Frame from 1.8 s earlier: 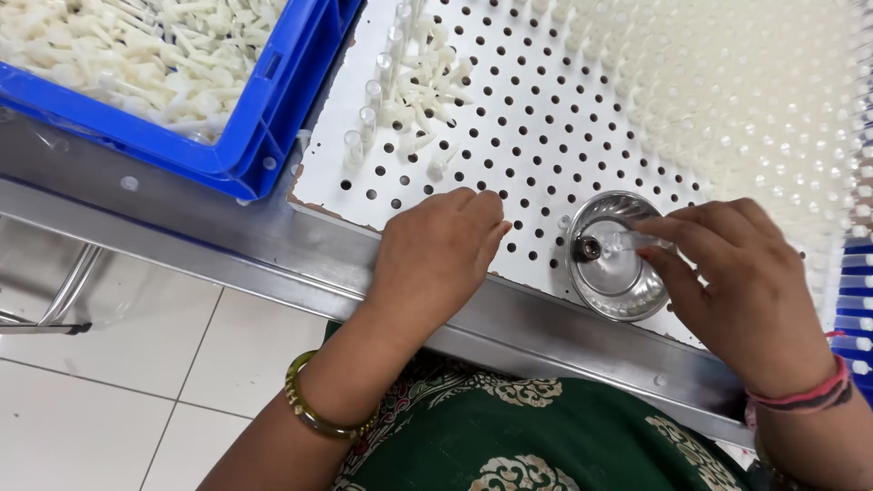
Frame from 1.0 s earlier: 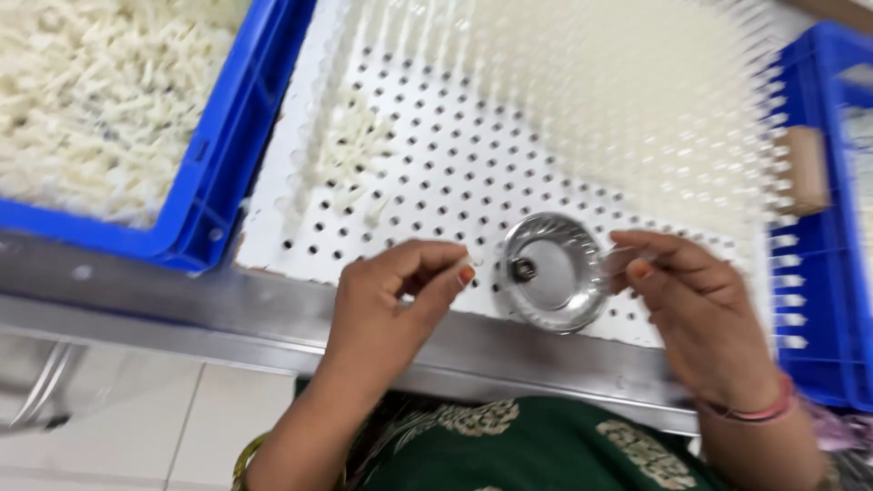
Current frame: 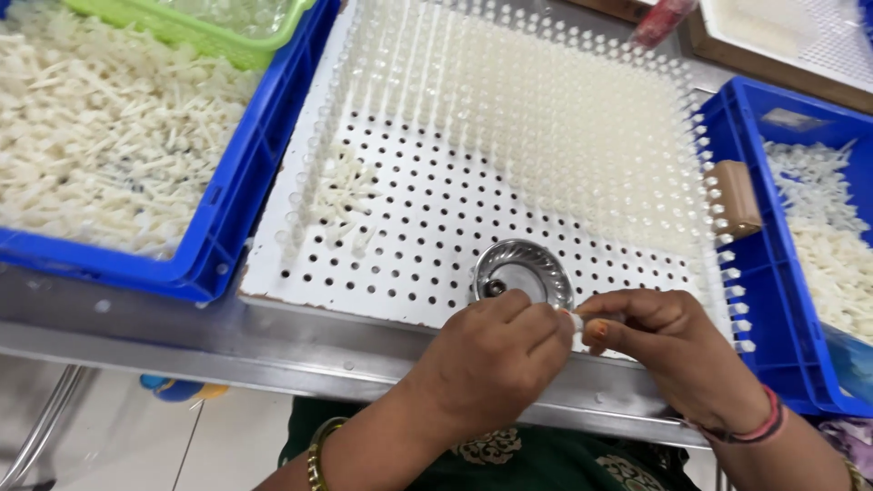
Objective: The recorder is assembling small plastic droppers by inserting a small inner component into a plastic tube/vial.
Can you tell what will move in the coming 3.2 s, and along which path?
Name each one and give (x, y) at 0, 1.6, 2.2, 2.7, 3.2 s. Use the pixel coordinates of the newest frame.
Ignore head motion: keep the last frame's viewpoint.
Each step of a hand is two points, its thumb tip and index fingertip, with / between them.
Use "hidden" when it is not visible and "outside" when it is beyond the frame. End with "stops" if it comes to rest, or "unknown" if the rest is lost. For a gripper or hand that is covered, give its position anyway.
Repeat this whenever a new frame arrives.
handful of clear tubes: hidden hidden outside outside (576, 228)
left hand: (557, 350)/(561, 330) (245, 16)/outside (234, 9)/outside outside (593, 247)/(625, 204)
right hand: (595, 332)/(576, 321) (600, 290)/(606, 283) unknown

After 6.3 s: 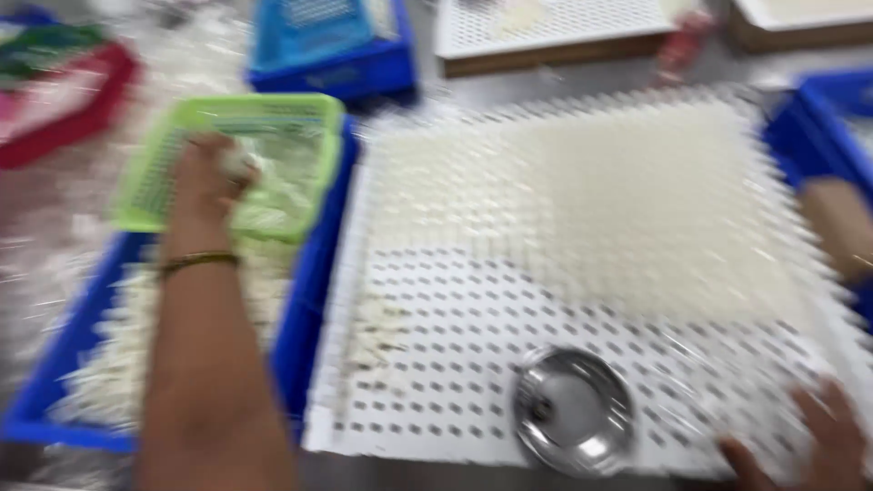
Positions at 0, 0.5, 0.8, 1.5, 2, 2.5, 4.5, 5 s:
handful of clear tubes: (232, 165) (724, 354) (743, 357) hidden hidden hidden hidden hidden
small pile of white inserts: (377, 334) (377, 334) (377, 334) (377, 334) (395, 370) (405, 432) (405, 420) (405, 420)
left hand: (231, 141)/(222, 139) (722, 361)/(724, 326) (758, 408)/(797, 363) (538, 315)/(531, 282) (451, 347)/(429, 315) (465, 413)/(438, 368) (408, 384)/(385, 344) (233, 287)/(176, 263)

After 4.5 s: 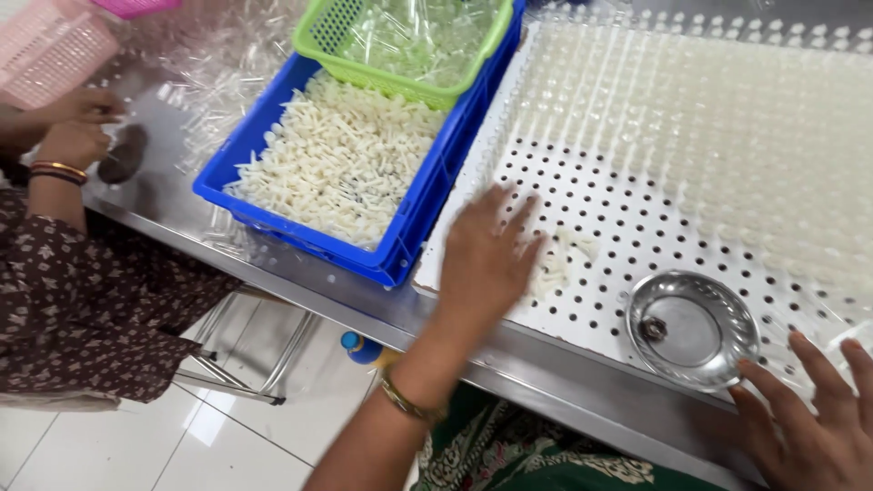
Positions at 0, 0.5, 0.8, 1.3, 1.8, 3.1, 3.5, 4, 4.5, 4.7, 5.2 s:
small pile of white inserts: (557, 263) (557, 263) (557, 263) (557, 263) (557, 263) (570, 264) (571, 250) (535, 270) (574, 255) (565, 262) (565, 262)
handful of white inserts: hidden hidden (351, 139) (349, 140) (542, 236) hidden hidden hidden hidden hidden hidden
left hand: (542, 239)/(534, 198) (380, 123)/(336, 88) (385, 159)/(361, 120) (366, 153)/(356, 134) (556, 260)/(561, 241) (595, 297)/(586, 255) (597, 285)/(586, 239) (610, 285)/(604, 265) (621, 256)/(626, 232) (600, 277)/(613, 250) (600, 293)/(598, 281)

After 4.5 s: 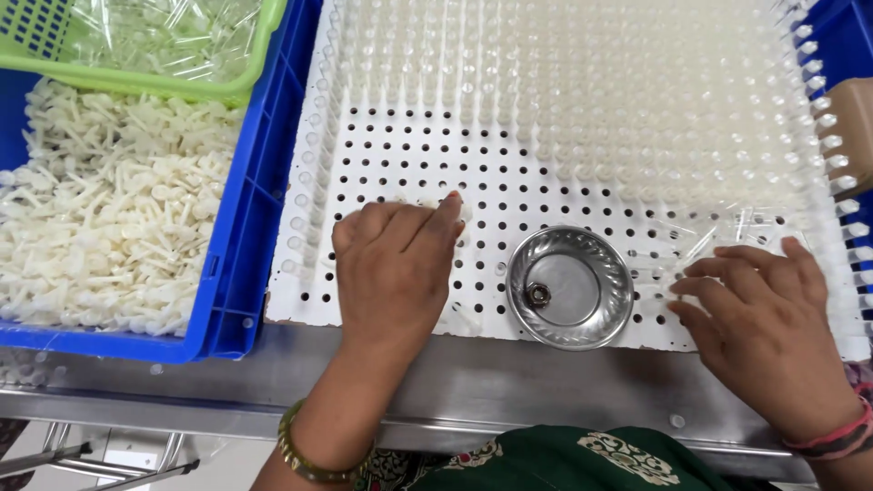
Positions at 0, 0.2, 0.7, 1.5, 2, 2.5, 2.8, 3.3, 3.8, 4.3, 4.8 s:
small pile of white inserts: (416, 239) (397, 256) stops
clear plastic tube: hidden (699, 269) (755, 247) (593, 282) (614, 277) (626, 280) (598, 193) hidden hidden hidden hidden
white dropper insert: hidden hidden (448, 273) (495, 307) (509, 304) (559, 300) (557, 202) hidden hidden hidden hidden
clear plastic tube: hidden hidden hidden hidden hidden hidden hidden hidden hidden (624, 280) (575, 285)
white dropper insert: hidden hidden hidden hidden hidden hidden hidden hidden hidden (499, 274) (489, 289)
left hand: (463, 231)/(461, 203) (446, 264)/(452, 230) (451, 283)/(445, 272) (488, 326)/(483, 319) (496, 318)/(496, 298) (549, 324)/(559, 301) (506, 271)/(503, 249) (450, 202)/(451, 201) (488, 217)/(492, 221) (489, 283)/(484, 274) (484, 302)/(477, 293)
right hand: (676, 313)/(681, 292) (711, 291)/(719, 270) (765, 256)/(762, 263) (609, 286)/(609, 269) (626, 294)/(633, 265) (658, 287)/(634, 263) (576, 200)/(563, 193) (459, 112)/(462, 86) (703, 235)/(696, 212) (644, 301)/(635, 277) (598, 289)/(588, 272)

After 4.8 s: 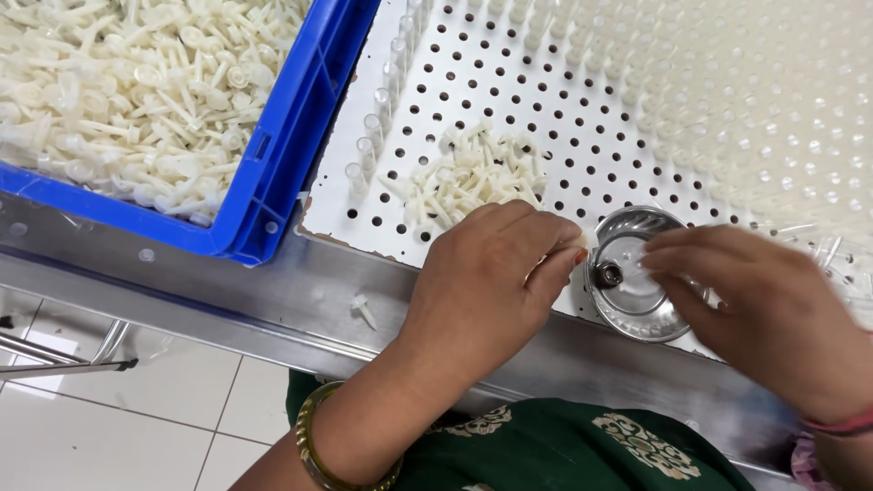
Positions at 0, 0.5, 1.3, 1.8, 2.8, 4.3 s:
clear plastic tube: (641, 263) (691, 254) (644, 77) (697, 130) hidden hidden
white dropper insert: (587, 243) (616, 260) hidden hidden hidden hidden
clear plastic tube: hidden hidden hidden hidden (677, 259) (657, 216)
white dropper insert: hidden hidden hidden hidden (554, 188) (642, 205)
left hand: (578, 256)/(568, 244) (605, 267)/(601, 255) (547, 134)/(544, 102) (539, 162)/(543, 165) (548, 204)/(546, 182) (612, 240)/(633, 207)
right hand: (665, 272)/(661, 253) (721, 261)/(705, 235) (639, 80)/(644, 60) (699, 139)/(703, 122) (679, 270)/(675, 252) (683, 214)/(658, 206)

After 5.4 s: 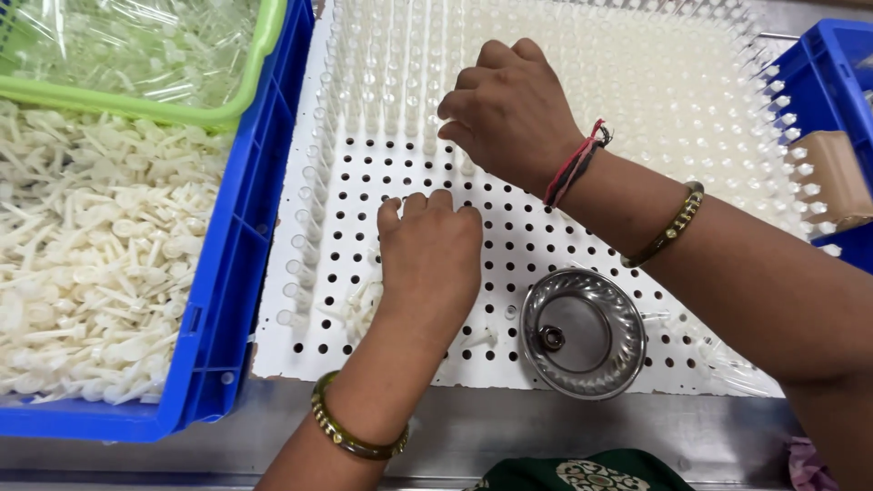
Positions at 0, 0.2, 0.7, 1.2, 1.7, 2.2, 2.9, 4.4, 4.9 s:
clear plastic tube: hidden hidden hidden (643, 306) (597, 333) (577, 346) (597, 334) (499, 157) (602, 399)
white dropper insert: hidden hidden hidden (478, 380) (506, 379) (501, 370) (553, 371) (501, 175) (581, 437)
left hand: (452, 244)/(459, 246) (461, 253)/(473, 250) (425, 340)/(423, 314) (479, 391)/(477, 367) (499, 401)/(497, 391) (495, 385)/(492, 363) (535, 393)/(545, 371) (463, 341)/(446, 297) outside/(569, 456)
right hand: (449, 131)/(457, 120) (445, 146)/(452, 131) (654, 328)/(643, 298) (668, 319)/(661, 288) (614, 352)/(602, 330) (603, 360)/(583, 337) (640, 330)/(608, 313) (499, 164)/(503, 144) (642, 405)/(627, 370)

